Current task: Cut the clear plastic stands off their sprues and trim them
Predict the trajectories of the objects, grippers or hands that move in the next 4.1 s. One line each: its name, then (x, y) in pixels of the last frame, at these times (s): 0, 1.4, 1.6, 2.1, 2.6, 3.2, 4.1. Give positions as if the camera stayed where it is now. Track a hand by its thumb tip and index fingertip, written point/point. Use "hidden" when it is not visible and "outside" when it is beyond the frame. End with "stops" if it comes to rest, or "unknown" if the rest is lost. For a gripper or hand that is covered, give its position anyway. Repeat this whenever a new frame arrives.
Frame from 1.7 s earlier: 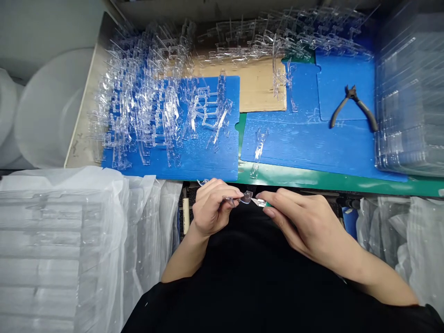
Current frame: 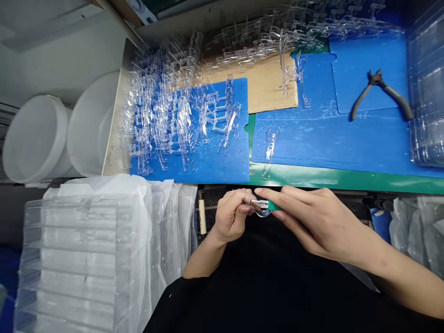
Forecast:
green utility knife: (271, 205) (288, 192) (281, 189) (287, 200) (302, 193) (281, 202) (288, 173)
clear plastic stand: (257, 206) (262, 208) (270, 209) (239, 185) (245, 178) (236, 194) (237, 192)
left hand: (247, 211)/(258, 213) (254, 211)/(262, 215) (263, 213)/(269, 218) (210, 150)/(204, 140) (231, 186)/(233, 161) (251, 198)/(247, 196) (252, 193)/(247, 194)
right hand: (277, 212)/(257, 191) (267, 202)/(267, 197) (261, 208)/(266, 199) (266, 194)/(265, 198) (272, 192)/(279, 203) (279, 210)/(271, 201) (285, 180)/(280, 180)

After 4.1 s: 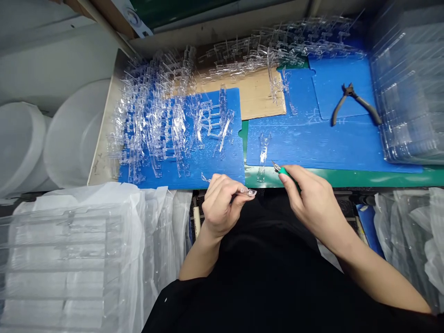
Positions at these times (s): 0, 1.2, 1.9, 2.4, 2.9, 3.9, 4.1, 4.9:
green utility knife: (283, 172) (357, 226) hidden outside outside (307, 244) (300, 239) (297, 222)
clear plastic stand: (237, 191) (341, 241) hidden hidden hidden hidden hidden hidden
clear plastic stand: (263, 155) (263, 155) hidden hidden (268, 145) (266, 224) stops
left hand: (252, 192)/(247, 193) (346, 306)/(333, 306) (379, 330)/outside (301, 193)/(292, 188) (275, 149)/(272, 150) (280, 235)/(279, 228) (276, 232)/(275, 227) (275, 231)/(274, 228)
right hand: (281, 179)/(276, 180) (334, 232)/(341, 227) unknown

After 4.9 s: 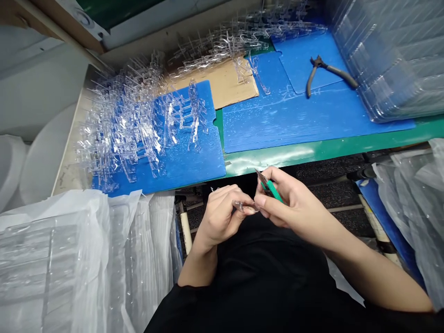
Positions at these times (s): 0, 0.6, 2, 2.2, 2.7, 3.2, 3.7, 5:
green utility knife: (273, 190) (263, 180) (263, 192) (268, 189) (272, 191) (268, 196) (269, 198) (297, 207)
clear plastic stand: (243, 206) (230, 202) (245, 207) (245, 206) (212, 185) (203, 183) (216, 189) (253, 298)
left hand: (252, 210)/(253, 208) (228, 209)/(245, 203) (239, 210)/(245, 216) (242, 211)/(247, 217) (204, 153)/(194, 143) (201, 155)/(191, 149) (204, 156)/(195, 155) (197, 188)/(185, 172)
right hand: (249, 201)/(264, 197) (262, 187)/(253, 187) (269, 199)/(252, 187) (270, 195)/(257, 186) (255, 194)/(253, 197) (248, 203)/(246, 204) (246, 219)/(248, 206) (280, 236)/(273, 228)

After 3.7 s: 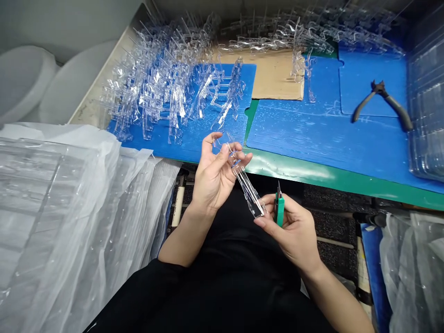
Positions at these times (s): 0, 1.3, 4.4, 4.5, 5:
green utility knife: (280, 208) (302, 219) (326, 79) stops
gray-handled cutting pliers: hidden hidden (397, 105) (420, 104) (270, 198)
clear plastic stand: (244, 181) (254, 217) hidden hidden hidden
clear plastic stand: hidden hidden (276, 48) (277, 31) (251, 151)
left hand: (230, 141)/(222, 136) (226, 174)/(212, 150) (309, 89)/(296, 89) (282, 74)/(273, 80) (253, 148)/(250, 164)
right hand: (251, 219)/(255, 207) (281, 251)/(276, 239) (379, 112)/(395, 108) (385, 116)/(395, 115) (264, 207)/(263, 204)

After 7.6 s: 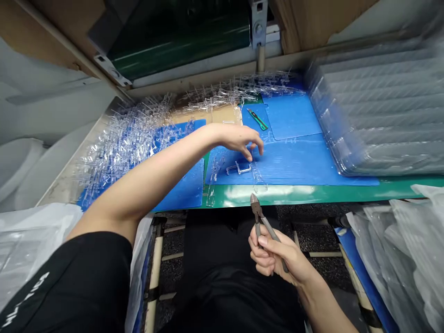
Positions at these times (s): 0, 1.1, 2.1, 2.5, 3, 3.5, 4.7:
green utility knife: (257, 119) (257, 119) (257, 119) (257, 119) (257, 119) (257, 119) (258, 167)
gray-handled cutting pliers: (262, 224) (236, 228) (242, 216) (251, 189) (280, 228) (277, 195) (293, 121)
clear plastic stand: (259, 174) (216, 202) (225, 199) (241, 183) (234, 182) (234, 182) (205, 200)
clear plastic sprue: (239, 168) (243, 195) (251, 190) (260, 168) (268, 167) (68, 98) hidden
left hand: (246, 163)/(254, 159) (224, 201)/(218, 202) (233, 192)/(226, 198) (250, 169)/(240, 175) (259, 170)/(247, 165) (64, 115)/(55, 124) (195, 205)/(207, 204)
right hand: (258, 238)/(262, 246) (229, 238)/(231, 241) (233, 230)/(238, 237) (243, 199)/(246, 204) (272, 236)/(269, 242) (266, 199)/(269, 196) (248, 170)/(249, 167)

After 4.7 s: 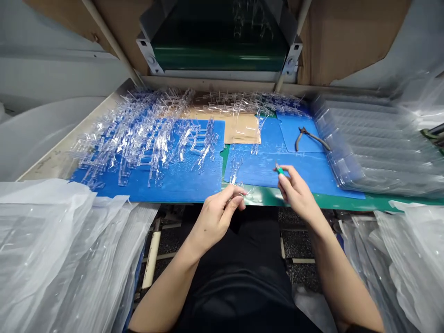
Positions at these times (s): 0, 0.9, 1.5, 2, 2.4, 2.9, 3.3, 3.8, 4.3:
green utility knife: (280, 172) (263, 232) (266, 209) (261, 230) (264, 237) (267, 233) (265, 227) (277, 215) (277, 207)
clear plastic stand: (241, 194) (231, 226) (239, 228) (243, 230) (245, 236) (246, 231) (245, 225) (250, 232) (249, 236)
left hand: (241, 196)/(246, 197) (239, 227)/(237, 224) (245, 233)/(246, 231) (240, 228)/(247, 237) (244, 231)/(246, 242) (246, 231)/(250, 239) (244, 224)/(246, 234) (250, 231)/(251, 241) (249, 232)/(254, 242)
right hand: (278, 173)/(273, 170) (262, 236)/(253, 226) (265, 215)/(257, 211) (264, 236)/(251, 219) (269, 243)/(253, 225) (271, 242)/(256, 220) (268, 231)/(253, 215) (260, 219)/(258, 216) (263, 209)/(269, 222)

